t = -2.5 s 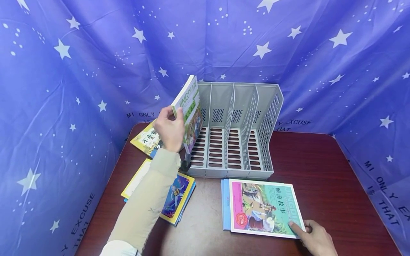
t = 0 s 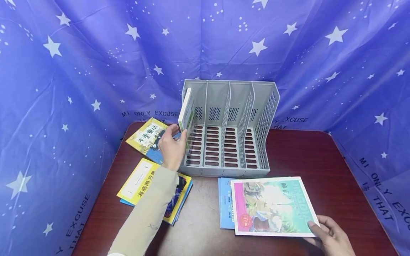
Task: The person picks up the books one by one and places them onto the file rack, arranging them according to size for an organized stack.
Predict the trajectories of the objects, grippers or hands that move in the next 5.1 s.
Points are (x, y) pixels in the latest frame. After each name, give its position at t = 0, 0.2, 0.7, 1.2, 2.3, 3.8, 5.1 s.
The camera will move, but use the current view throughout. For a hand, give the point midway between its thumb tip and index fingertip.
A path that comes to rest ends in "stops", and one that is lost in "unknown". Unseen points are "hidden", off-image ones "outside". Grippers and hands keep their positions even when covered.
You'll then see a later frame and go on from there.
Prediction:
teal and pink storybook: (272, 206) (273, 205) (276, 202) (273, 196) (254, 194) (239, 161) (241, 167)
left hand: (186, 128) (186, 134) (194, 153) (218, 175) (224, 194) (215, 177) (217, 169)
right hand: (314, 221) (318, 219) (322, 214) (319, 204) (297, 180) (264, 189) (268, 194)

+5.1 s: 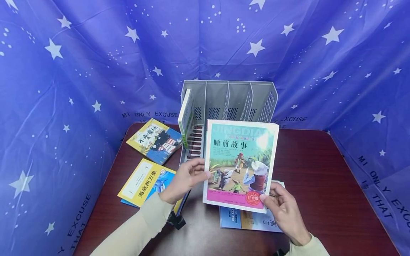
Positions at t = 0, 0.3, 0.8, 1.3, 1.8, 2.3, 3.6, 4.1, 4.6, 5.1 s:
teal and pink storybook: (240, 166) (237, 170) (230, 174) (228, 179) (228, 179) (226, 176) (176, 134) (173, 128) (183, 123) (188, 121)
blue book with bird cover: (250, 218) (250, 218) (250, 218) (250, 218) (250, 218) (250, 218) (250, 218) (250, 218) (250, 218) (257, 201)
left hand: (216, 168) (211, 148) (209, 142) (208, 151) (210, 157) (207, 158) (153, 127) (154, 123) (173, 121) (183, 120)
right hand: (267, 192) (266, 197) (262, 199) (259, 201) (257, 201) (271, 197) (293, 216) (292, 219) (294, 219) (295, 217)

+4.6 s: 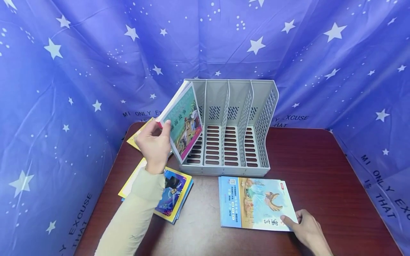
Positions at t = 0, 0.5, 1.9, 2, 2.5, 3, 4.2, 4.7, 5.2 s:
teal and pink storybook: (183, 122) (188, 121) (194, 115) (193, 114) (194, 115) (193, 117) stops
blue book with bird cover: (257, 203) (255, 200) (248, 192) (246, 191) (249, 190) (254, 193) hidden (263, 206) (259, 206)
left hand: (173, 121) (182, 119) (193, 118) (193, 118) (194, 121) (192, 129) (215, 174) (227, 191) (223, 207)
right hand: (295, 219) (296, 216) (299, 216) (299, 215) (298, 213) (301, 212) (311, 209) (304, 204) (296, 196)

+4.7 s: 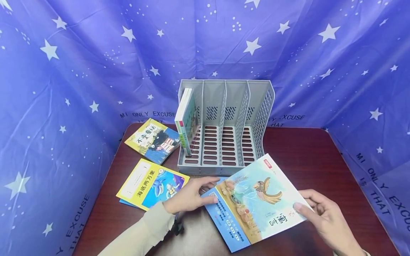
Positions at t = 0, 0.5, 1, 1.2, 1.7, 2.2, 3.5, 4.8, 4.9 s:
blue book with bird cover: (256, 202) (250, 203) (248, 196) (242, 180) (235, 164) (234, 166) (230, 173) (225, 194) (225, 194)
left hand: (225, 190) (221, 207) (221, 204) (219, 194) (215, 184) (216, 185) (211, 167) (207, 170) (206, 170)
right hand: (300, 202) (293, 194) (290, 180) (284, 185) (265, 190) (259, 192) (258, 200) (255, 212) (256, 210)

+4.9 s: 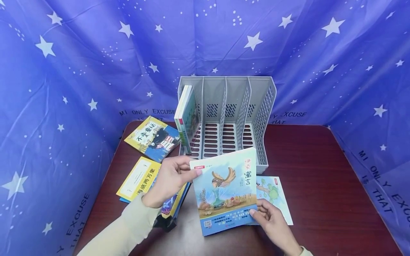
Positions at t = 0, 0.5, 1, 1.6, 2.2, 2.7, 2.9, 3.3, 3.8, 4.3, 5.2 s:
blue book with bird cover: (226, 193) (207, 168) (183, 139) (171, 126) (179, 120) (191, 114) (191, 114) (194, 111) (194, 111) (195, 113) (192, 117)
blue-green book with tree cover: (268, 195) (268, 195) (268, 195) (268, 195) (268, 195) (268, 195) (268, 195) (268, 195) (268, 195) (255, 198) (256, 192)
left hand: (206, 169) (182, 151) (157, 129) (147, 120) (166, 117) (187, 111) (189, 112) (195, 111) (195, 115) (195, 119) (196, 137)
right hand: (257, 209) (285, 203) (292, 212) (286, 214) (287, 212) (287, 214) (287, 215) (288, 214) (289, 215) (292, 217) (302, 212)

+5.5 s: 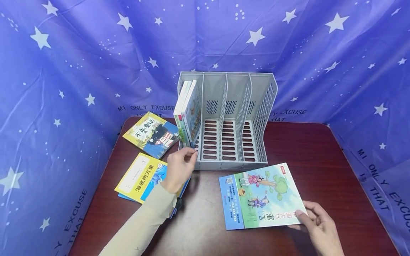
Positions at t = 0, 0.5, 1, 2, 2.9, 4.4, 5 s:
blue-green book with tree cover: (261, 197) (258, 201) (250, 202) (249, 189) (237, 165) (228, 185) (225, 189)
left hand: (202, 153) (217, 178) (221, 190) (217, 200) (216, 185) (211, 153) (207, 161)
right hand: (302, 209) (304, 209) (300, 202) (292, 182) (263, 192) (259, 209) (256, 209)

